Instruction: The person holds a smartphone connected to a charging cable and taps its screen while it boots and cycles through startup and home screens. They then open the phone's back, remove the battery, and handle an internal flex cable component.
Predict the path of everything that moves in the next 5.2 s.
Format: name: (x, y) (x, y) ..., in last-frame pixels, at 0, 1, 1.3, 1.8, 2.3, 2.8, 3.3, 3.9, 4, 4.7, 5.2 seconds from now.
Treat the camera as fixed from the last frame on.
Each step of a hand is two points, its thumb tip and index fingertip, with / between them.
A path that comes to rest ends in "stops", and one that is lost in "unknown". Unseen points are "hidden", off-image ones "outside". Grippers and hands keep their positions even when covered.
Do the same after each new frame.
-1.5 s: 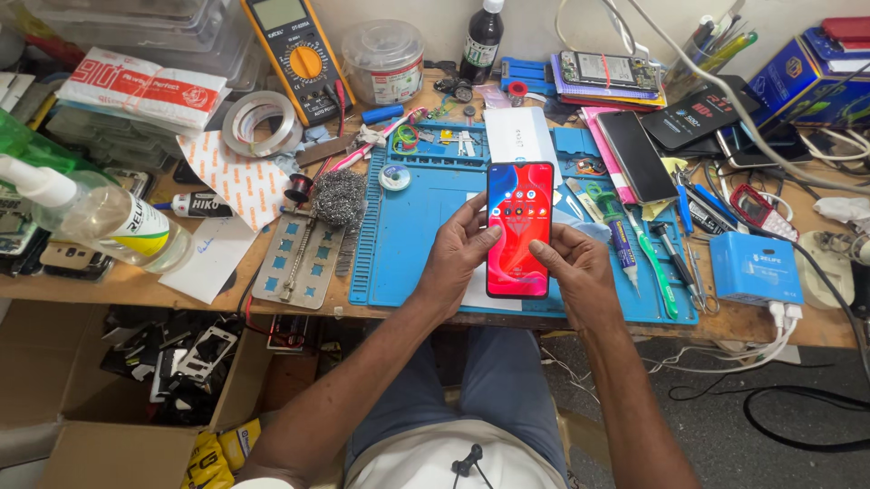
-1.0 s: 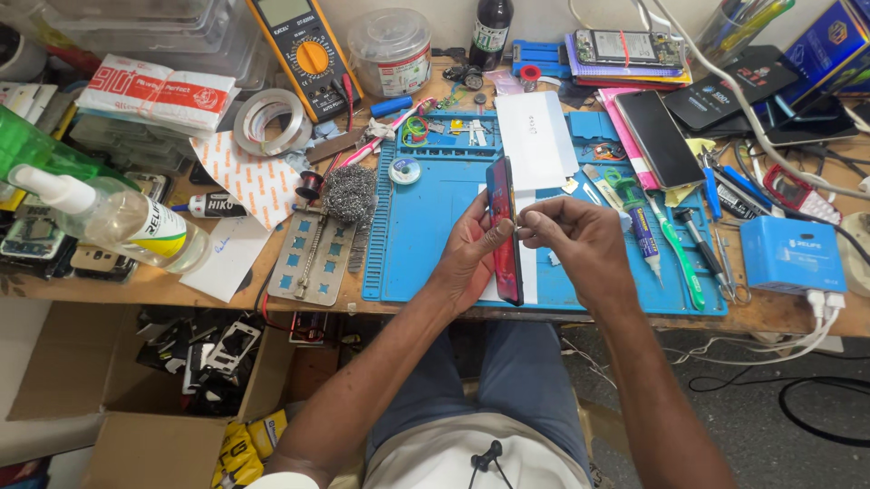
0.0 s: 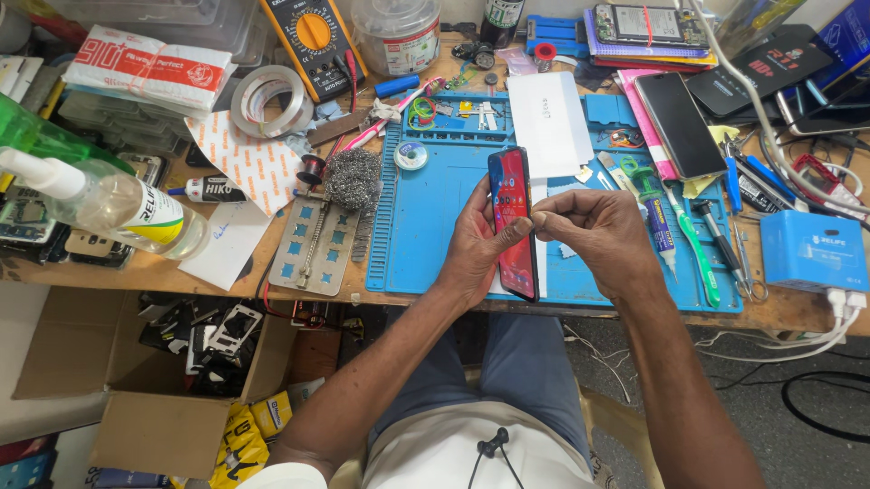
smartphone body: (514, 223) (532, 220) (524, 228) (534, 230) (533, 231) (529, 225) (526, 198) (515, 212) (521, 215) (524, 230) (524, 211)
left hand: (528, 224)/(506, 167) (515, 218)/(513, 192) (510, 230)/(505, 216) (510, 228)/(504, 217) (511, 230)/(503, 216) (511, 224)/(503, 212) (478, 198)/(440, 152) (477, 216)/(465, 152) (493, 231)/(484, 185) (502, 226)/(498, 210) (478, 209)/(436, 157)
right hand: (538, 221)/(534, 211) (559, 239)/(558, 216) (553, 241)/(546, 222) (544, 219)/(539, 214) (539, 218)/(537, 213) (562, 242)/(552, 216) (563, 229)/(561, 207) (561, 232)/(556, 209) (563, 231)/(561, 208) (550, 223)/(545, 210) (551, 228)/(547, 210)

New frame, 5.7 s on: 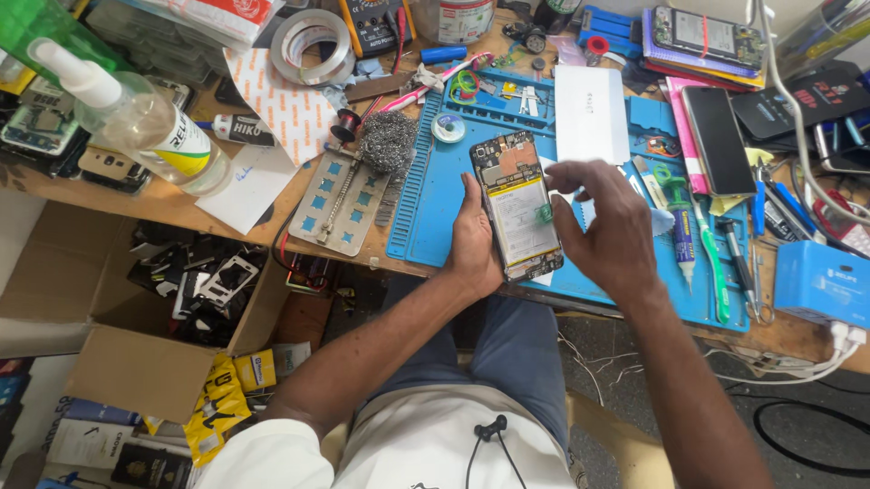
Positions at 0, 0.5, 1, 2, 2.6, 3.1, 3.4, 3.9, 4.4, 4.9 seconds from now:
smartphone body: (517, 205) (525, 212) (537, 214) (531, 206) (524, 202) (526, 213) (525, 210) (527, 216) (532, 222) (521, 205)
white phone battery with yellow edges: (522, 221) (530, 226) (535, 230) (527, 223) (526, 223) (649, 202) (661, 202) stops
left hand: (463, 174)/(530, 166) (484, 174)/(539, 173) (486, 175)/(550, 186) (474, 170)/(547, 174) (469, 179)/(536, 183) (473, 173)/(547, 172) (481, 171)/(547, 171) (492, 178)/(539, 182) (501, 181)/(551, 190) (477, 179)/(538, 169)
right hand: (549, 200)/(547, 173) (546, 183)/(534, 164) (555, 186)/(537, 158) (547, 215)/(561, 194) (558, 212)/(565, 216) (683, 196)/(688, 182) (676, 201)/(695, 175) (530, 193)/(522, 161) (536, 198)/(521, 158) (524, 269)/(569, 213)

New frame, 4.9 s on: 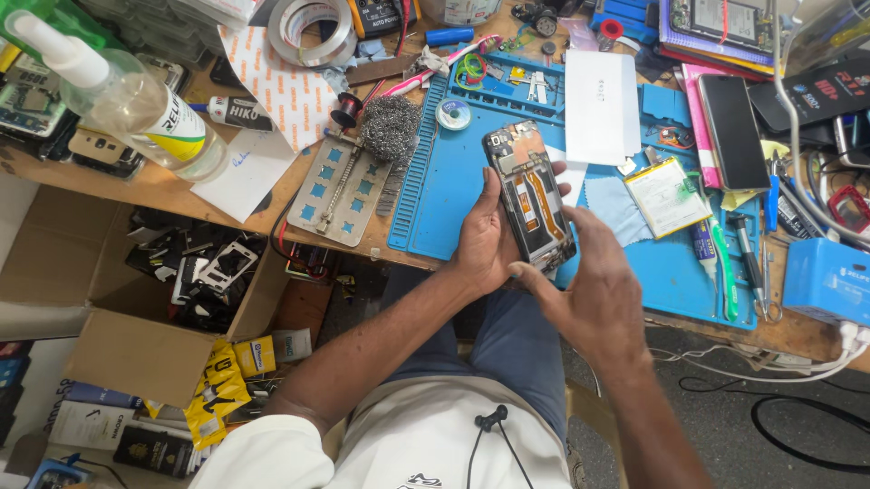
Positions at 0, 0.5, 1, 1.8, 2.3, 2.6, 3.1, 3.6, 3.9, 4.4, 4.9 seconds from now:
smartphone body: (530, 197) (550, 152) (626, 144) (574, 234) stops
phone display panel with orange flex cable: hidden (516, 195) (508, 187) (506, 175) (507, 173) (508, 170) (501, 176) (510, 215) (513, 227) stops
left hand: (482, 168)/(545, 158) (481, 164)/(540, 159) (492, 162)/(511, 132) (458, 144)/(532, 138) (469, 160)/(533, 141) (473, 163)/(535, 143) (451, 141)/(526, 136) (480, 168)/(543, 168) (488, 182)/(536, 156) (492, 187)/(536, 161) (501, 186)/(537, 162)
right hand: (528, 261)/(576, 204) (543, 217)/(591, 168) (640, 192)/(620, 162) (536, 231)/(532, 193) (520, 204)/(533, 173) (514, 198)/(528, 171) (541, 289)/(522, 271) (550, 167)/(546, 147) (559, 168)/(553, 153) (561, 186)/(563, 177) (551, 185)/(566, 180)

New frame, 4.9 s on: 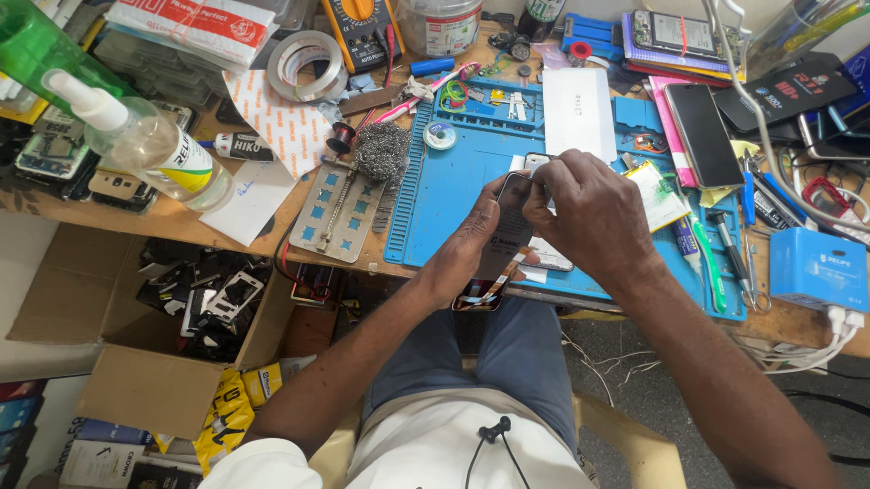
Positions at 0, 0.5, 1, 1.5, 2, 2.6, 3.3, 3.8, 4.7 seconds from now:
phone display panel with orange flex cable: (500, 240) (473, 207) (449, 182) (437, 190) (434, 243) (453, 303) (457, 299) (469, 308) (473, 313)
left hand: (487, 198)/(521, 174) (428, 170)/(499, 169) (401, 183)/(470, 145) (398, 247)/(435, 149) (302, 296)/(381, 192) (471, 224)/(475, 235) (475, 229)/(479, 221) (490, 247)/(493, 182) (488, 241)/(496, 186)
right hand: (536, 195)/(549, 189) (525, 324)/(520, 306) (538, 260)/(515, 228) (483, 284)/(504, 218) (521, 223)/(517, 229) (495, 235)/(507, 211) (497, 225)/(501, 185) (502, 226)/(507, 199) (500, 220)/(505, 195)

